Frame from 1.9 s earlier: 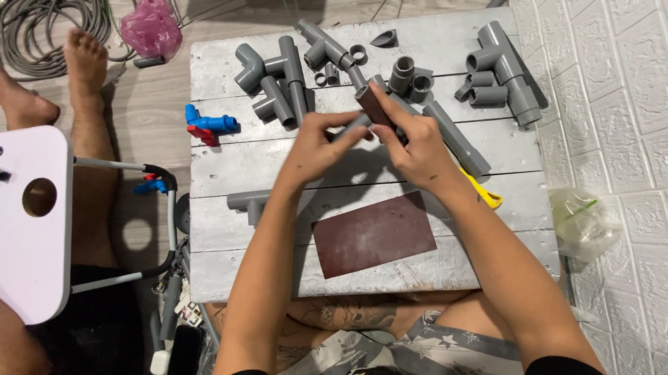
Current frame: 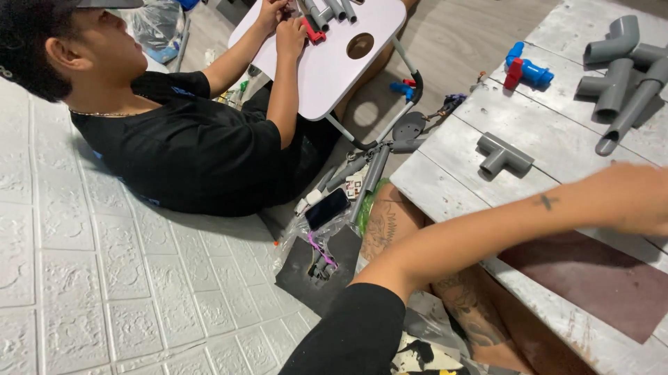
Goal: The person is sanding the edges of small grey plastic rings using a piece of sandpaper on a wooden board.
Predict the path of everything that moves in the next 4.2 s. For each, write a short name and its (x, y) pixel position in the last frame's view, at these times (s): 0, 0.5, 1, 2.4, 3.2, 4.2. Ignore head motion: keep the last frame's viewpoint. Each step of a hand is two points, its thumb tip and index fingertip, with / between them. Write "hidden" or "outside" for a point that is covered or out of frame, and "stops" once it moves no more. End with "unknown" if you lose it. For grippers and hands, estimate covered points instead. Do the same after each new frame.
grey pipe with slanted cut end: hidden (627, 218) hidden (597, 181) hidden hidden
left hand: outside/(656, 202) (606, 209)/(619, 198) outside outside (664, 256)/outside (651, 268)/outside

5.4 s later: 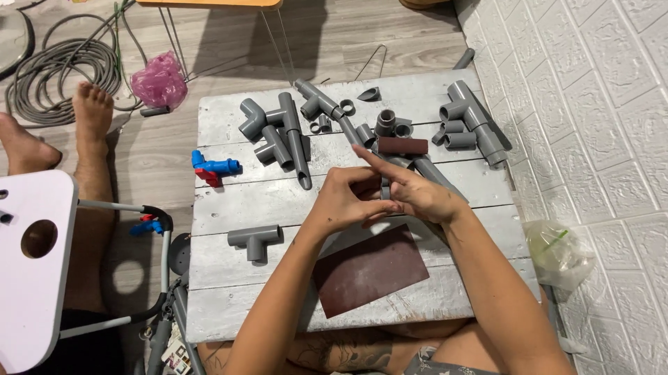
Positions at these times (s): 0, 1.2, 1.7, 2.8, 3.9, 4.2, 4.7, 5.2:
small grey plastic ring piece: (385, 189) (396, 174) (393, 176) (398, 175) (391, 185) (391, 194) hidden hidden
left hand: (397, 207)/(375, 201) (394, 195)/(389, 167) (397, 196)/(386, 167) (381, 190)/(382, 170) (375, 186)/(377, 176) (377, 193)/(368, 185) outside (527, 328)/(556, 290)
right hand: (397, 186)/(362, 152) (382, 183)/(365, 154) (389, 189)/(363, 133) (396, 189)/(367, 144) (446, 139)/(360, 149) (426, 158)/(355, 167) (433, 140)/(418, 181) (435, 165)/(392, 155)

